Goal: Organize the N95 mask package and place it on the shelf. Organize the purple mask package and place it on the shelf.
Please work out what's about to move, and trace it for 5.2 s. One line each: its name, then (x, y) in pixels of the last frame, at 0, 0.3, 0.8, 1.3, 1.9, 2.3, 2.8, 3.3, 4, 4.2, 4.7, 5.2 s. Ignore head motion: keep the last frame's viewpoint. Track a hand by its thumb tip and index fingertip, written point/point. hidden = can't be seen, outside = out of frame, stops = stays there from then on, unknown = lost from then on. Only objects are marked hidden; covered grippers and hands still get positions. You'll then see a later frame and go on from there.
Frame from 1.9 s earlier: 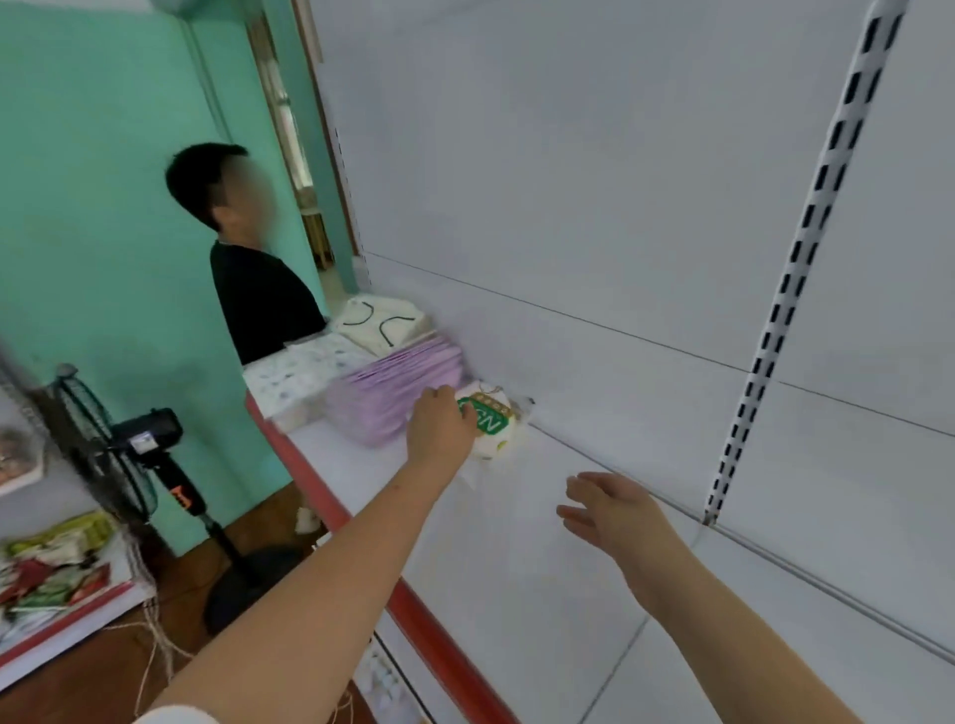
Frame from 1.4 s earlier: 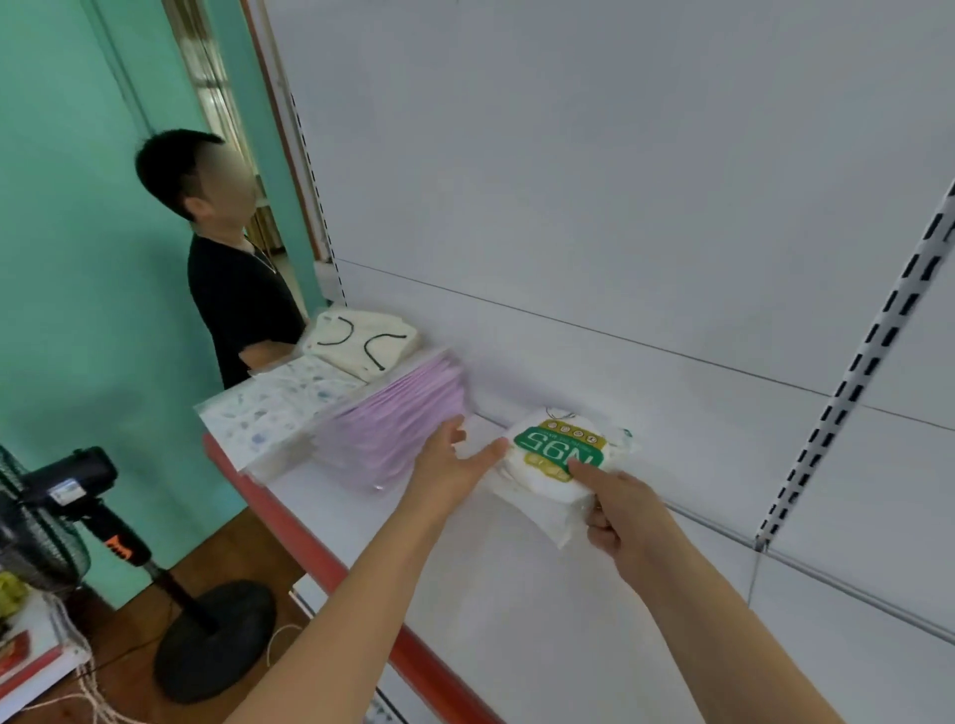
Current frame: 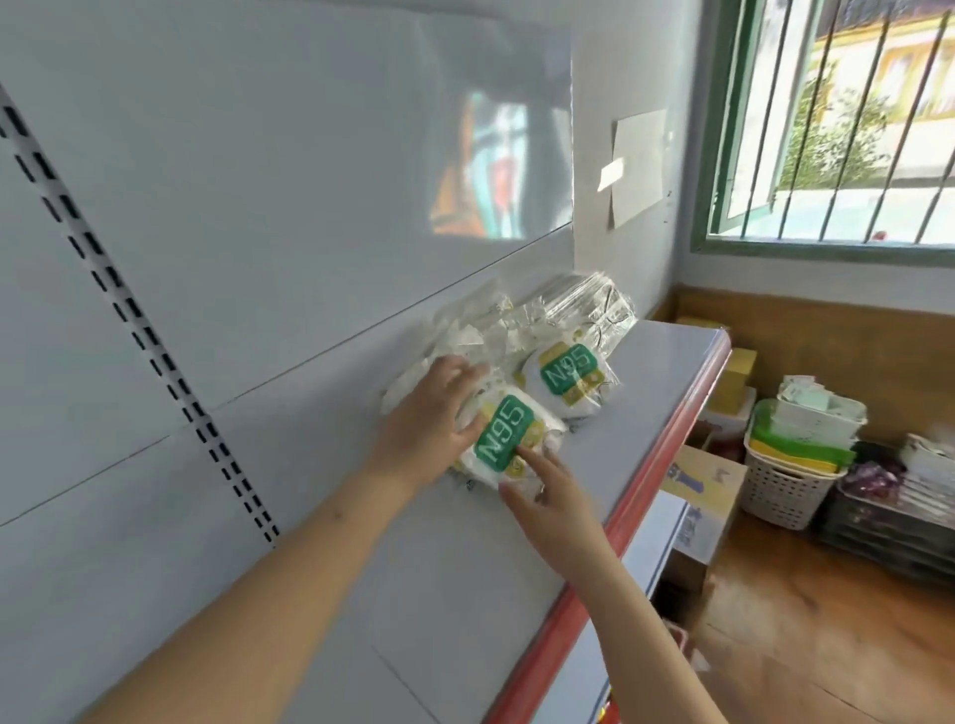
left hand: (482, 425)/(489, 369) (480, 417)/(487, 382) (462, 399)/(457, 360) outside unknown
right hand: (502, 481)/(513, 442) (472, 490)/(501, 418) (478, 477)/(493, 435) outside unknown

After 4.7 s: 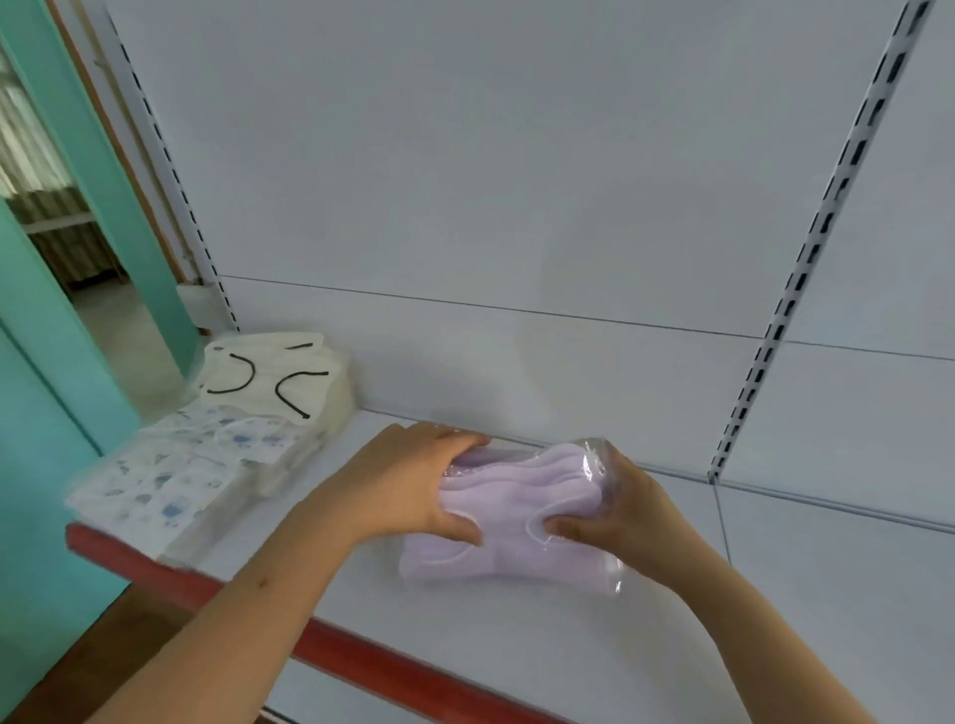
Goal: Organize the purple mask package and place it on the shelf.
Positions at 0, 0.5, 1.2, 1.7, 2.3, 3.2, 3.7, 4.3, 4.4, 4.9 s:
stack of purple masks: (518, 515) (508, 475) (522, 515) outside outside outside outside outside outside outside
left hand: (484, 538)/(489, 443) (452, 525)/(443, 473) (475, 558)/(479, 488) outside/(935, 570) outside outside outside outside outside outside
right hand: (544, 530)/(561, 450) (544, 511)/(559, 448) (576, 572)/(578, 489) outside outside outside outside outside unknown

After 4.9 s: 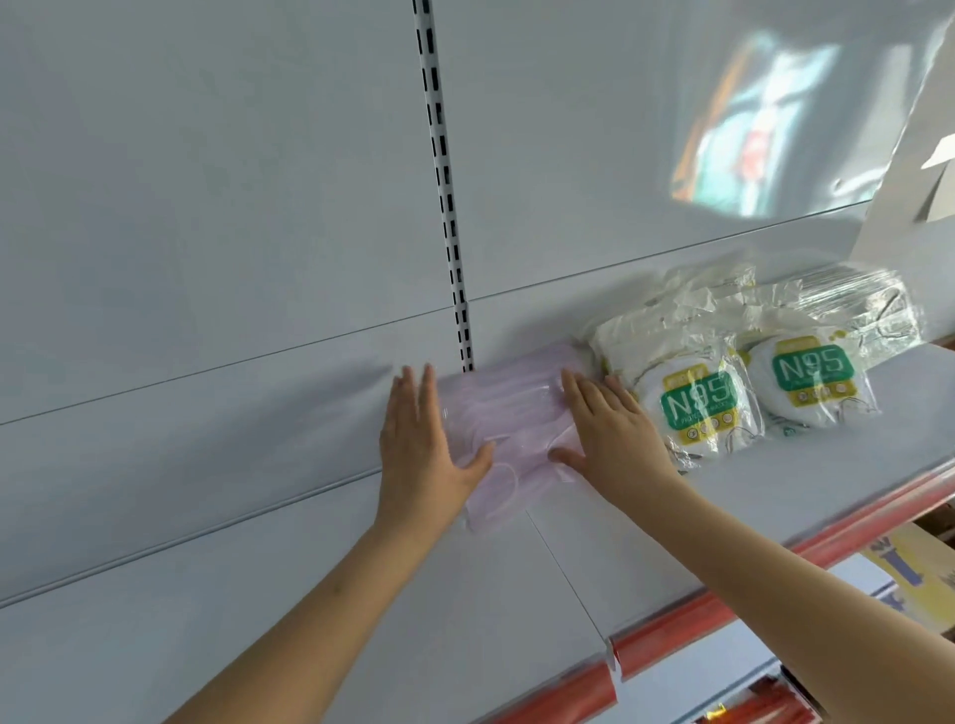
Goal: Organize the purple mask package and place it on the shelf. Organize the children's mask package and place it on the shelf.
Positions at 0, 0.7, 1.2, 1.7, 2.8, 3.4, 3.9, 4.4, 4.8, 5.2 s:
left hand: (495, 437)/(424, 364) (499, 475)/(411, 431) (488, 447)/(432, 426) (491, 475)/(430, 441) outside unknown
right hand: (549, 458)/(570, 372) (539, 465)/(527, 360) (529, 437)/(548, 349) (526, 440)/(526, 363) outside unknown

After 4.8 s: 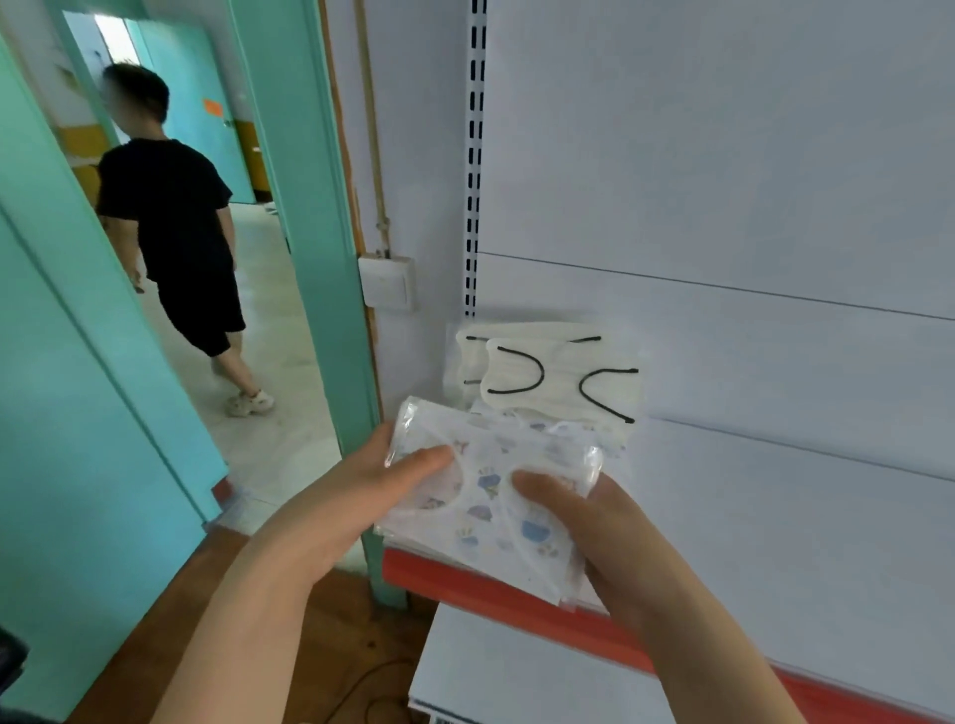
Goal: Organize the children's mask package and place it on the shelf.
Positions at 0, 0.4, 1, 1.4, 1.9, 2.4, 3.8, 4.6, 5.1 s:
stack of patterned children's masks: (489, 500) (788, 496) (837, 555) (824, 558) outside outside outside outside outside
left hand: (462, 443)/(448, 417) (746, 505)/(677, 372) (815, 572)/(784, 490) (808, 586)/(768, 507) outside/(917, 506) outside outside outside outside
right hand: (513, 480)/(508, 459) (837, 530)/(847, 430) (895, 600)/(898, 517) (890, 624)/(871, 543) outside outside outside outside outside

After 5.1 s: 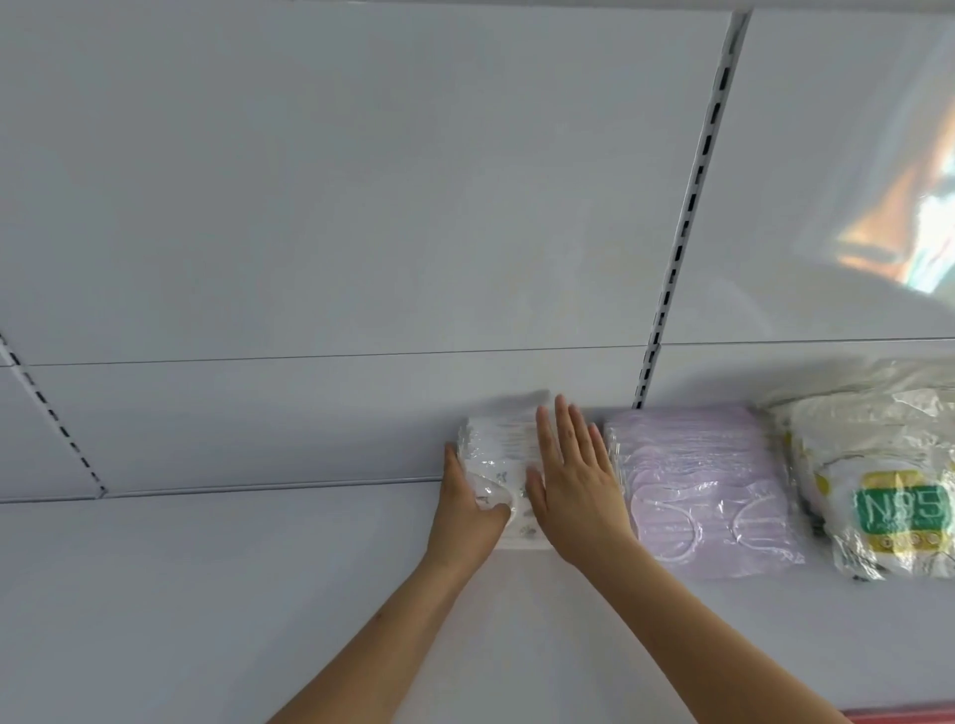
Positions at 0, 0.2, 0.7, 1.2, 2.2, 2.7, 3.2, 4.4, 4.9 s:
stack of patterned children's masks: (510, 475) (509, 475) (519, 479) (532, 464) stops
left hand: (508, 508)/(464, 442) (513, 518)/(457, 443) (531, 516)/(474, 448) (342, 520)/(283, 459) outside outside outside outside outside
right hand: (536, 466)/(549, 414) (529, 467)/(543, 418) (523, 477)/(532, 422) (305, 415)/(328, 360) outside outside outside outside outside

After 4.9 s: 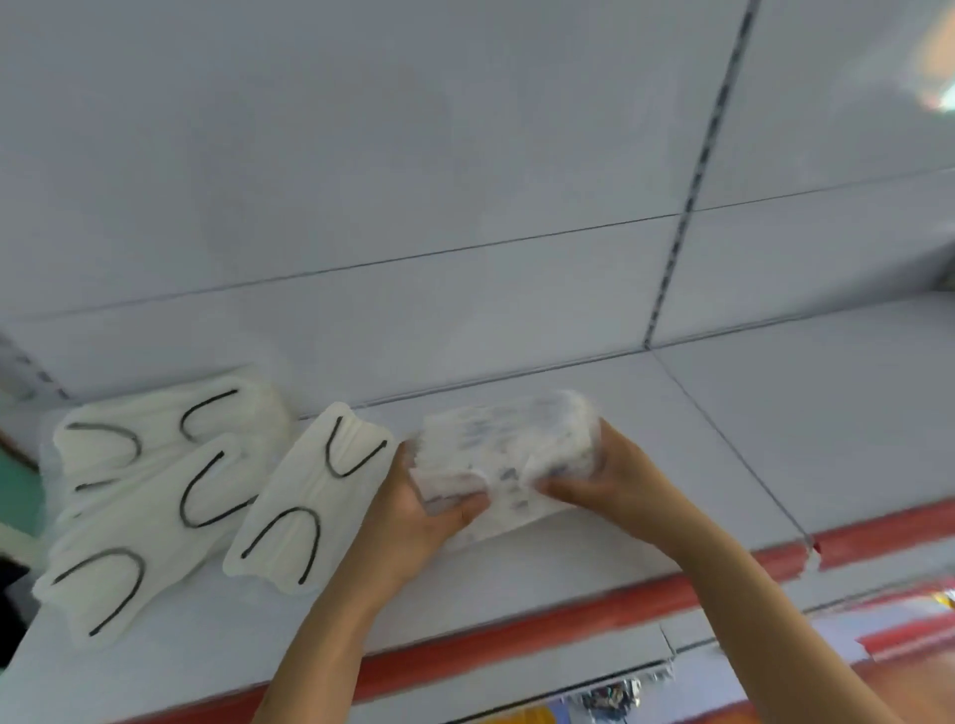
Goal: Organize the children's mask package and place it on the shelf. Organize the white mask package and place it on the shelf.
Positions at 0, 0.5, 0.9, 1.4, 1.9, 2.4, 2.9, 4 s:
stack of patterned children's masks: (503, 460) (847, 425) outside outside outside outside outside hidden
left hand: (496, 503)/(457, 441) (845, 429)/(772, 379) outside outside outside outside outside (272, 572)/(189, 583)
right hand: (531, 482)/(547, 428) (920, 434)/(890, 401) outside outside outside outside outside (342, 446)/(369, 392)

